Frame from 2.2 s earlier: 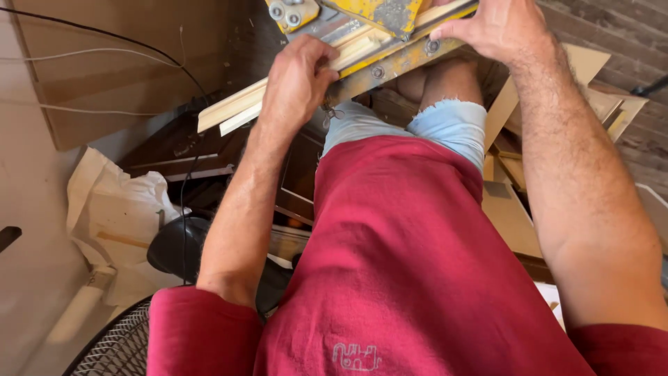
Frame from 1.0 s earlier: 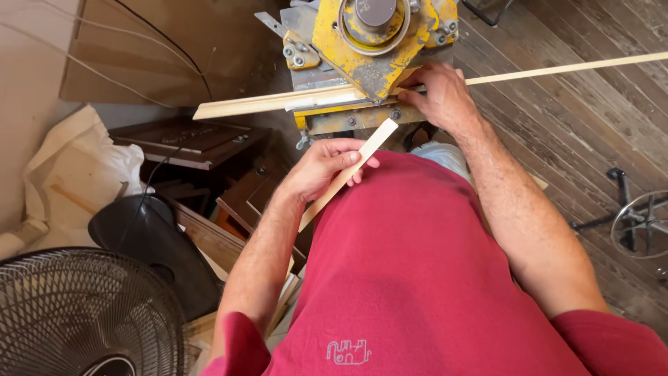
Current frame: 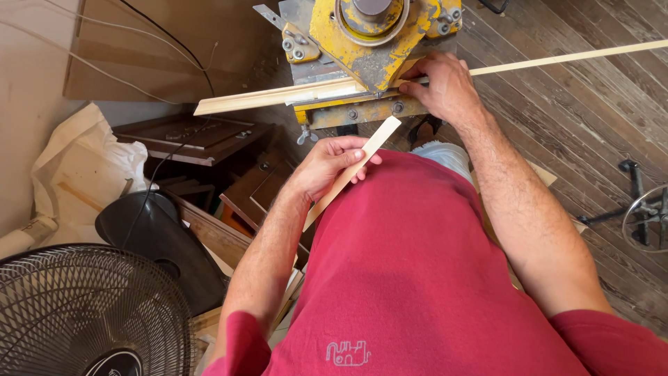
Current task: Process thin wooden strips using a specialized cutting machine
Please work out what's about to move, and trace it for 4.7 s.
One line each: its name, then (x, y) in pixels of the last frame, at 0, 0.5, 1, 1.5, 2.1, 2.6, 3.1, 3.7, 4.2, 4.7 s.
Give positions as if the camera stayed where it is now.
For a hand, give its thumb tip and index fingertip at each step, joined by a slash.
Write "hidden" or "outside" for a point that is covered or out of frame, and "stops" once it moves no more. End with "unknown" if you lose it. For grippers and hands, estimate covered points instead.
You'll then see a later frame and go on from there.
short pale wooden strip: (351, 171) (349, 172) (314, 146) (335, 153) (330, 170) (299, 163) (295, 161) (291, 159) (293, 162) (336, 163)
long thin wooden strip: (553, 60) (550, 61) (545, 61) (543, 62) (540, 61) (533, 62) (531, 63) (529, 63) (530, 63) (595, 59)
left hand: (364, 154)/(377, 149) (361, 155)/(374, 149) (357, 142)/(357, 133) (353, 147)/(357, 127) (340, 155)/(363, 135) (367, 154)/(344, 155) (366, 156)/(341, 158) (363, 148)/(337, 153) (363, 148)/(337, 155) (383, 151)/(375, 156)
right hand: (402, 87)/(410, 79) (403, 87)/(410, 78) (403, 88)/(409, 79) (404, 88)/(410, 79) (405, 87)/(411, 78) (404, 86)/(411, 78) (405, 87)/(411, 79) (406, 88)/(413, 80) (406, 87)/(412, 79) (435, 87)/(440, 72)

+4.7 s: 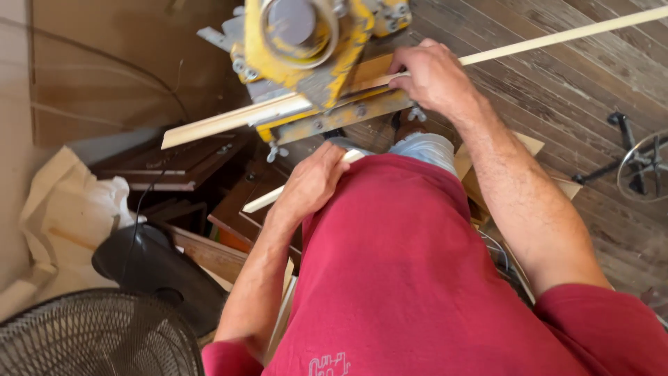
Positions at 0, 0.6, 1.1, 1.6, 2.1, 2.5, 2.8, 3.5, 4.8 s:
short pale wooden strip: (303, 182) (576, 62) outside outside hidden hidden hidden hidden hidden
long thin wooden strip: (543, 41) (650, 174) (617, 213) (621, 202) (626, 195) (662, 130) (579, 160) (530, 105) outside
left hand: (347, 163)/(341, 168) (641, 106)/(654, 100) outside outside unknown
right hand: (392, 88)/(395, 72) (517, 120)/(518, 119) (520, 162)/(521, 157) (518, 160)/(516, 157) (522, 155)/(520, 149) (533, 129)/(537, 122) (450, 162)/(444, 149) (406, 136)/(400, 125) (415, 41)/(418, 44)

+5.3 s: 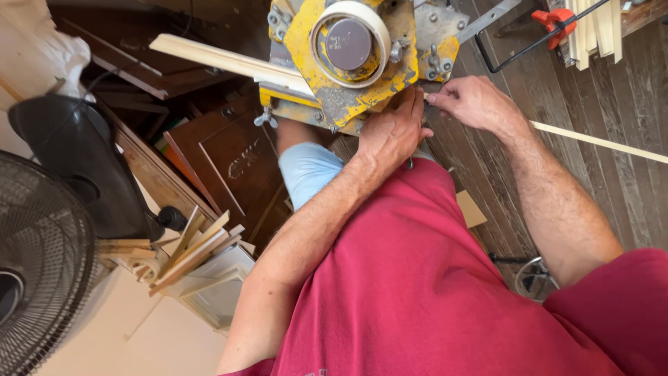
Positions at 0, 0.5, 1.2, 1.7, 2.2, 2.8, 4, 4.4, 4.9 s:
right hand: (431, 95)/(440, 106) (428, 93)/(442, 109) (425, 93)/(442, 109) stops

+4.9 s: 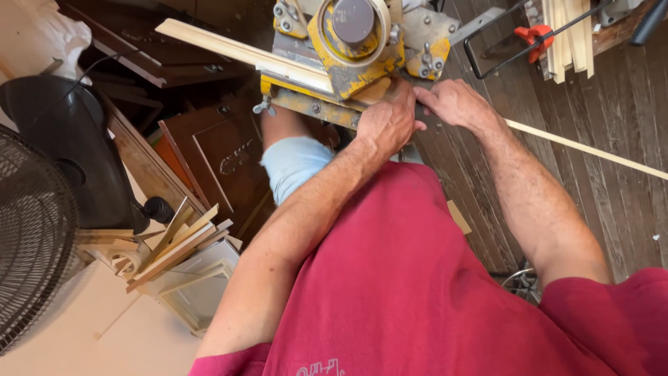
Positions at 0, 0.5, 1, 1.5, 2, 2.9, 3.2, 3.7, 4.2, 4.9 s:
long thin wooden strip: (527, 128) (517, 121) (516, 123) (516, 121) (514, 121) (508, 120) stops

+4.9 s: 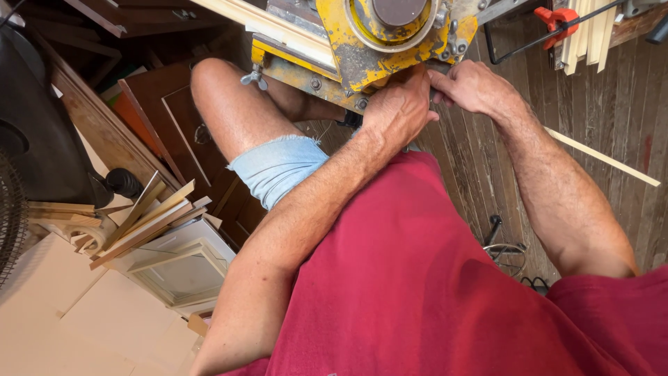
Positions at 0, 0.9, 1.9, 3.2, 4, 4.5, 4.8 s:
long thin wooden strip: (527, 120) (526, 119) (525, 118) (546, 128) (417, 207) (366, 179) (341, 147)
left hand: (437, 121)/(417, 81) (437, 121)/(416, 80) (437, 119)/(415, 78) (436, 119)/(422, 78) (314, 147)/(316, 145) (255, 149)/(252, 141) (257, 127)/(256, 118)
right hand: (426, 72)/(442, 106) (425, 73)/(442, 106) (424, 72)/(439, 105) (436, 77)/(448, 110) (388, 188)/(391, 200) (349, 174)/(355, 178) (368, 172)/(379, 161)

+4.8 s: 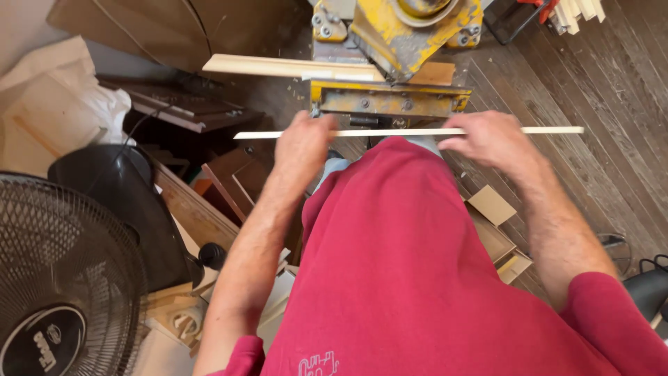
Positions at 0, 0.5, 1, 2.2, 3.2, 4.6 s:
long thin wooden strip: (409, 132) (395, 109) (404, 78) stops
left hand: (334, 139)/(331, 133) (338, 110)/(334, 106) (353, 79)/(351, 72) (365, 81)/(353, 74) (332, 74)/(345, 75) (340, 74)/(355, 74)
right hand: (441, 146)/(445, 136) (475, 114)/(482, 106) (487, 86)/(495, 84) (329, 117)/(335, 111) (450, 71)/(447, 70) (431, 89)/(436, 75)

